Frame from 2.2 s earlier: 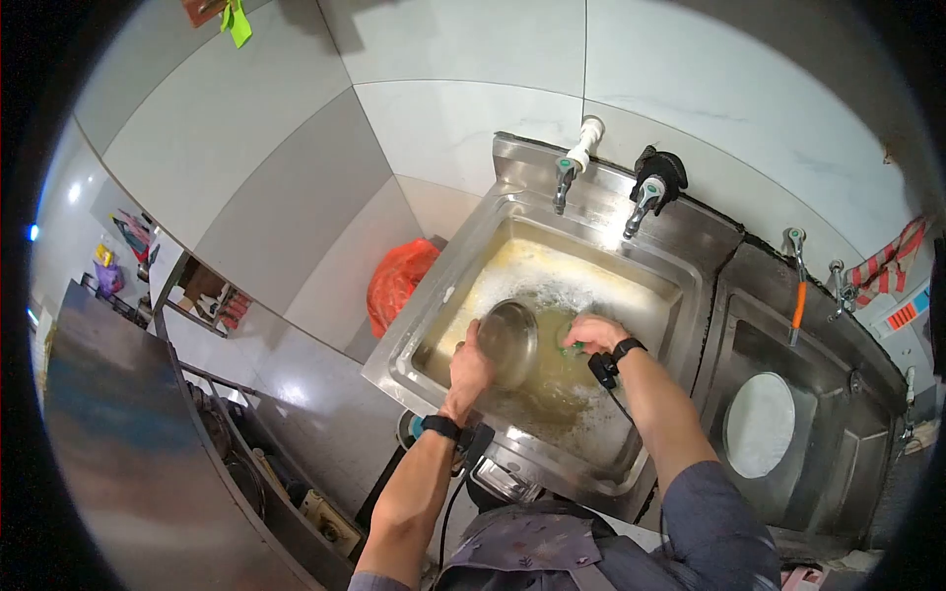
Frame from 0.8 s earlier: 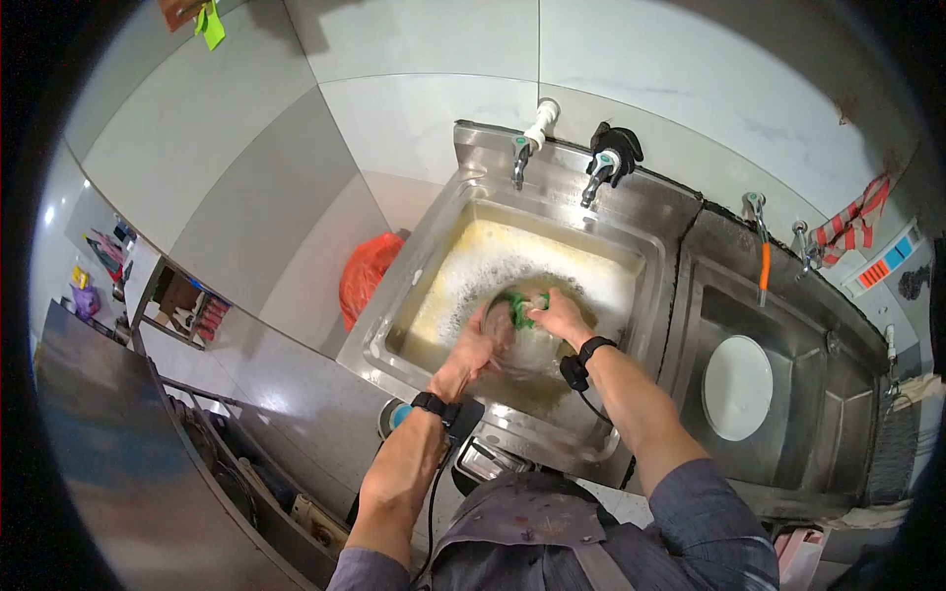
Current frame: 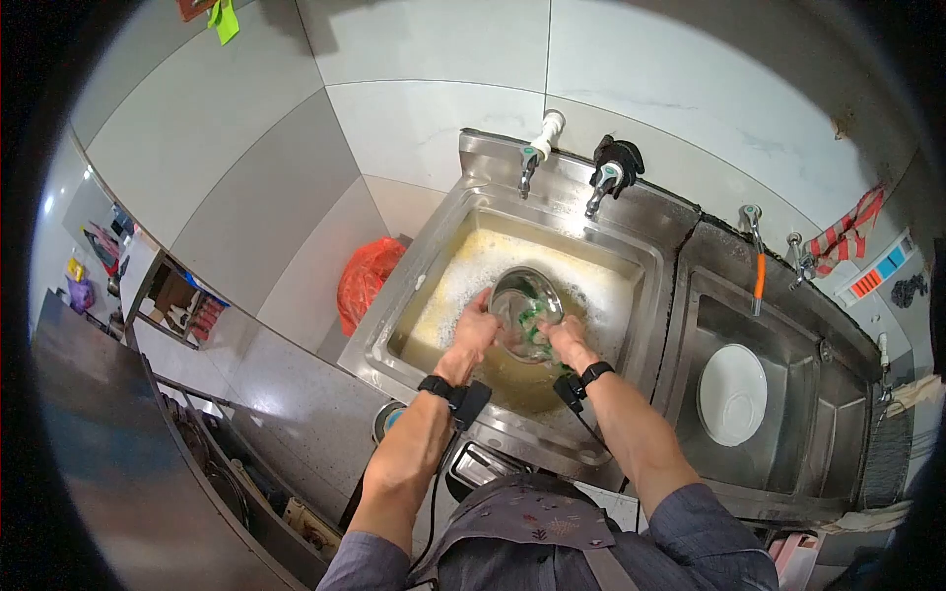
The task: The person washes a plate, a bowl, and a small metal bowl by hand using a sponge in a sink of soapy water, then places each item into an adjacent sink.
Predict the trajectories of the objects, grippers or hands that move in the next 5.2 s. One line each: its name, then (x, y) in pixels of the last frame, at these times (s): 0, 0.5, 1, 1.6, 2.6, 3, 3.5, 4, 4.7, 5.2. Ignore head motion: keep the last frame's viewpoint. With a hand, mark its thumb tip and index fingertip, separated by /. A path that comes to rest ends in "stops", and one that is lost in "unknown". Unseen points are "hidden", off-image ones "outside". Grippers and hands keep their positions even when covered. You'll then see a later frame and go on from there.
stainless steel bowl: (526, 312) (538, 321) (534, 312) (529, 320) (533, 315) (521, 351) (510, 296) (525, 301) (536, 326) (529, 297)
green scrubbing cloth: (534, 325) (547, 365) (538, 378) (556, 354) (554, 325) (525, 300) (532, 342) (535, 302) (561, 310) (559, 344)
left hand: (503, 328)/(497, 291) (508, 333)/(498, 311) (507, 333)/(489, 297) (536, 366)/(531, 357) (527, 340)/(534, 330) (518, 349)/(529, 333) (514, 324)/(518, 302) (506, 290)/(536, 300) (509, 317)/(517, 312) (484, 290)/(498, 283)
right hand: (539, 325)/(553, 327) (535, 339)/(548, 335) (532, 345)/(536, 351) (551, 337)/(562, 340) (552, 320)/(551, 312) (521, 324)/(523, 308) (555, 304)/(536, 313) (510, 321)/(514, 300) (572, 284)/(566, 287) (575, 327)/(580, 312)

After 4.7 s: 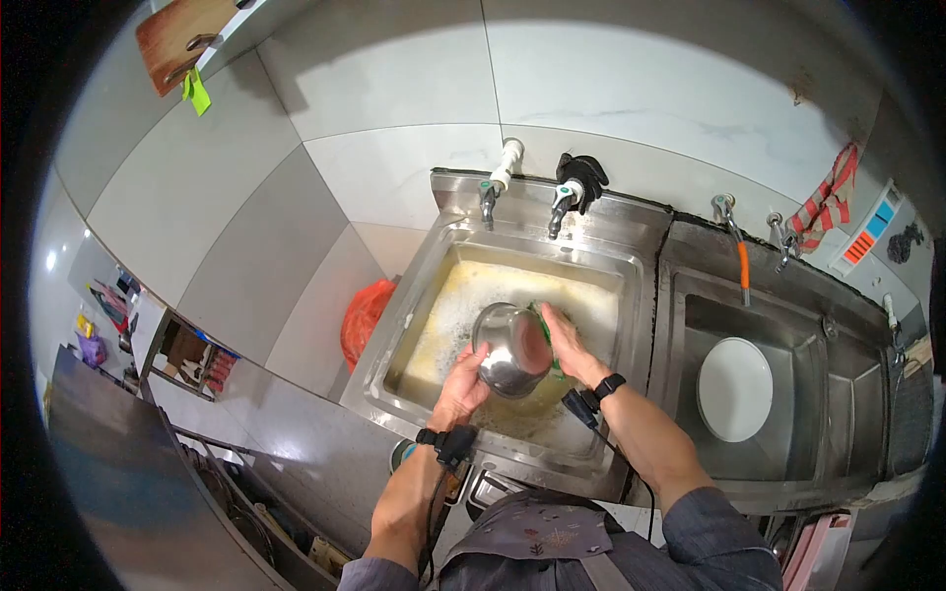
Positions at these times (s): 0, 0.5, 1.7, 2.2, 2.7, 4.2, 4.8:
stainless steel bowl: (511, 350) (502, 322) (738, 318) (782, 391) (771, 390) (786, 404) (786, 404)
green scrubbing cloth: (544, 331) (546, 364) (636, 340) stops
white plate: hidden hidden hidden hidden hidden (487, 351) (521, 333)
left hand: (486, 345)/(493, 339) (463, 322)/(477, 313) (642, 336)/(648, 345) (596, 334)/(597, 333) (696, 385)/(702, 374) (453, 373)/(447, 373) (488, 355)/(491, 349)
right hand: (545, 305)/(545, 308) (555, 346)/(560, 331) (774, 362)/(791, 339) (798, 414)/(809, 415) (782, 387)/(800, 375) (526, 355)/(531, 362) (571, 333)/(575, 333)

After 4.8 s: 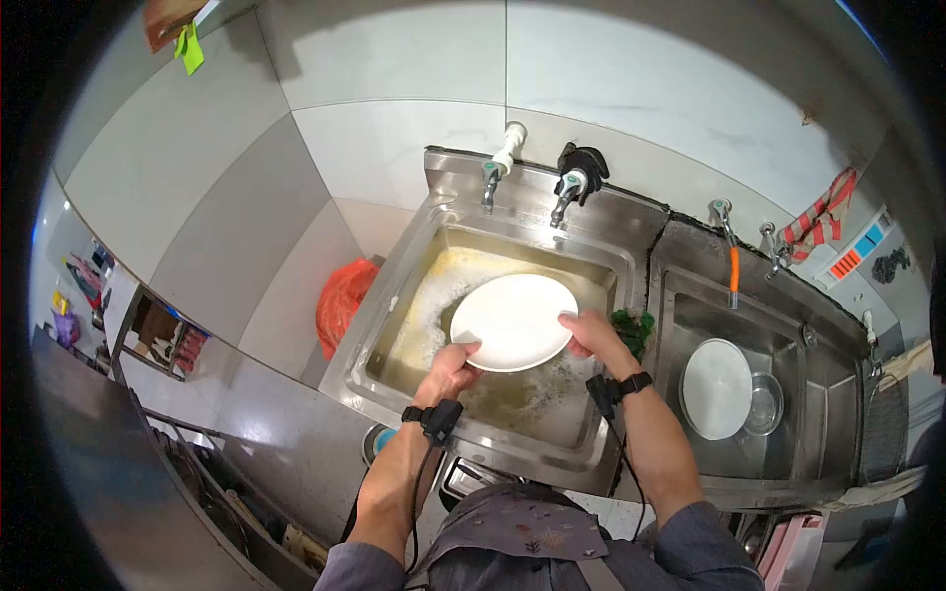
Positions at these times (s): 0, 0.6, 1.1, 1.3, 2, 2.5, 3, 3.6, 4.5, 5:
green scrubbing cloth: (633, 331) (600, 343) (497, 343) (485, 353) (490, 333) (482, 374) (483, 332) (524, 343) (558, 351) (471, 343)
white plate: (513, 322) (506, 344) (506, 350) (506, 348) (506, 367) (488, 342) (509, 364) (481, 335) (497, 331) (462, 352)
left hand: (478, 343)/(479, 336) (482, 370)/(482, 349) (485, 374)/(487, 352) (481, 377)/(485, 352) (477, 355)/(487, 358) (463, 345)/(473, 348) (494, 387)/(491, 365) (470, 367)/(459, 348) (470, 362)/(468, 348) (449, 358)/(448, 343)
right hand: (566, 324)/(569, 325) (592, 317)/(604, 308) (511, 359)/(503, 338) (498, 369)/(484, 347) (492, 330)/(494, 319) (492, 378)/(484, 364) (506, 333)/(498, 321) (523, 352)/(532, 333) (557, 323)/(571, 308) (477, 349)/(477, 332)

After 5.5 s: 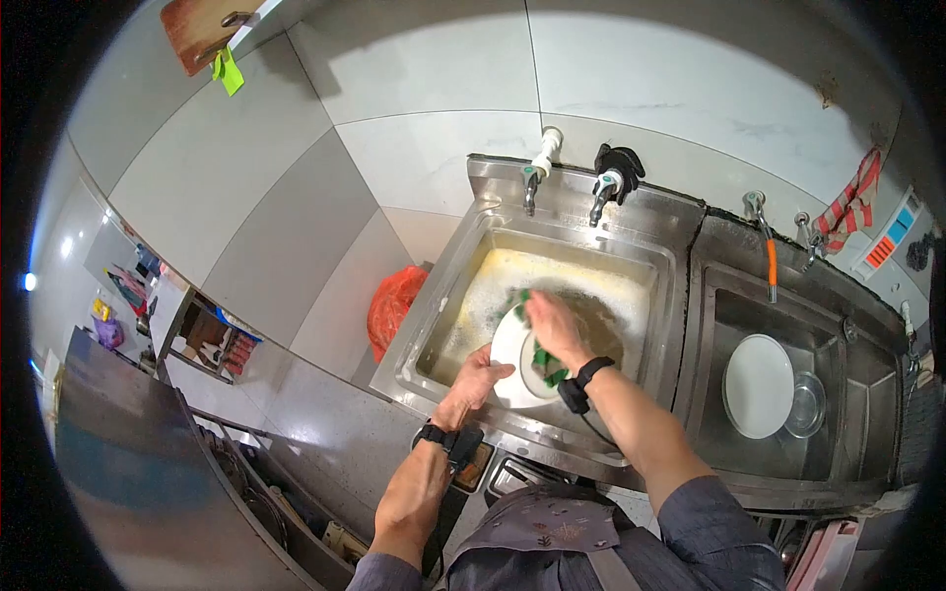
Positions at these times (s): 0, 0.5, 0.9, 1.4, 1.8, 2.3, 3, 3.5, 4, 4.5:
green scrubbing cloth: (542, 355) (571, 311) (583, 330) (577, 355) (537, 356) (592, 360) (660, 379) (667, 389) (674, 399) (698, 390)
white plate: (529, 358) (539, 351) (560, 361) (533, 342) (517, 316) (524, 334) (691, 306) (745, 364) (761, 376) (778, 384)
left hand: (514, 368)/(517, 348) (516, 356)/(515, 345) (538, 362)/(535, 354) (506, 345)/(504, 334) (495, 330)/(490, 321) (500, 338)/(496, 329) (689, 349)/(694, 342) (758, 398)/(767, 395) (768, 398)/(777, 406) (755, 374)/(766, 371)
right hand: (531, 307)/(533, 299) (578, 300)/(581, 301) (524, 337)/(531, 327) (581, 321)/(587, 323) (519, 377)/(547, 358) (600, 363)/(597, 353) (666, 369)/(668, 362) (690, 385)/(686, 374) (713, 376)/(704, 366) (707, 377)/(699, 368)

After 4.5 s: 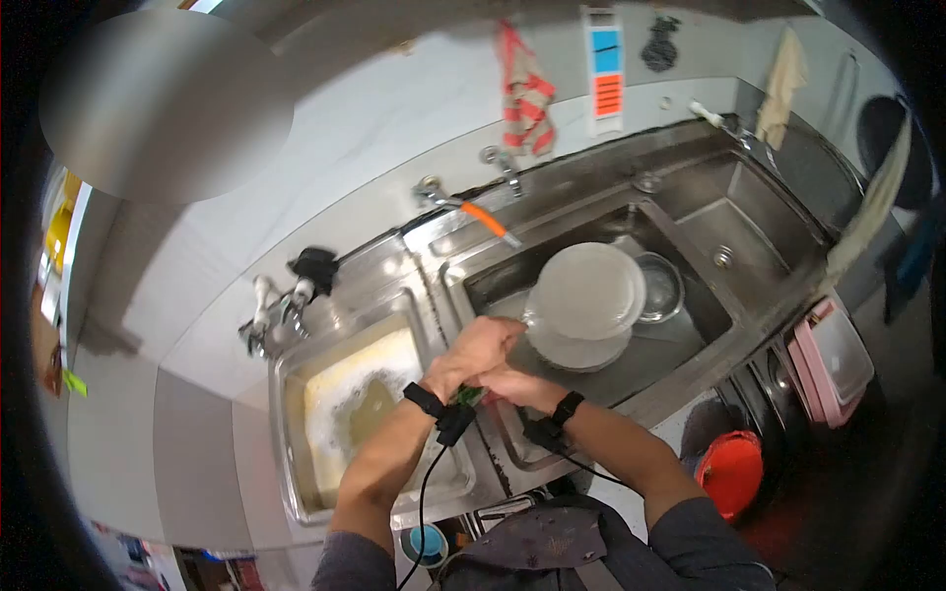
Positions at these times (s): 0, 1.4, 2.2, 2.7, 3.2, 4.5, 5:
green scrubbing cloth: (470, 394) (339, 472) (358, 475) (399, 467) (362, 459) (401, 453) (393, 435)
small yellow bowl: hidden hidden (337, 446) (365, 448) (376, 460) (367, 428) (370, 430)
left hand: (507, 342)/(522, 327) (345, 480)/(331, 468) (339, 457)/(347, 454) (360, 463)/(364, 461) (369, 462)/(377, 461) (368, 442)/(367, 424) (370, 441)/(365, 424)
right hand: (466, 380)/(460, 375) (382, 396)/(389, 395) (351, 453)/(347, 445) (389, 453)/(389, 447) (362, 453)/(358, 448) (377, 428)/(383, 407) (383, 431)/(393, 414)

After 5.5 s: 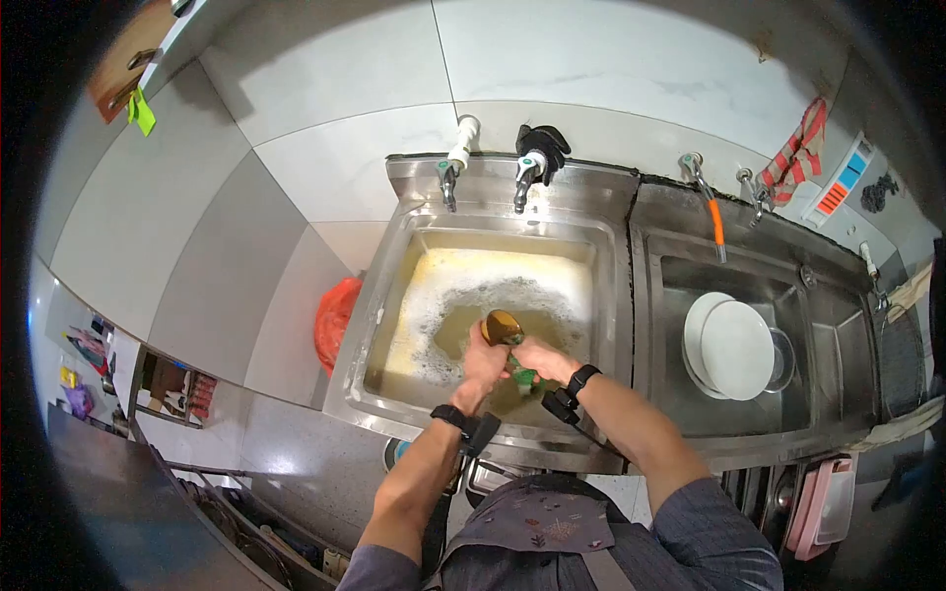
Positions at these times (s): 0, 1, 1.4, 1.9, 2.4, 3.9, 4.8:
green scrubbing cloth: (523, 374) (517, 374) (520, 336) (494, 340) (512, 337) (545, 390) (554, 349)
small yellow bowl: (503, 329) (503, 333) (494, 356) (457, 334) (502, 354) (499, 349) (604, 311)
left hand: (502, 348)/(484, 323) (495, 348)/(477, 318) (477, 366)/(483, 354) (459, 348)/(464, 343) (501, 349)/(508, 346) (484, 357)/(485, 360) (522, 354)/(528, 350)
right hand: (508, 357)/(519, 354) (503, 353)/(523, 343) (513, 313)/(522, 294) (495, 335)/(492, 325) (501, 301)/(502, 305) (546, 376)/(554, 369) (634, 317)/(630, 288)

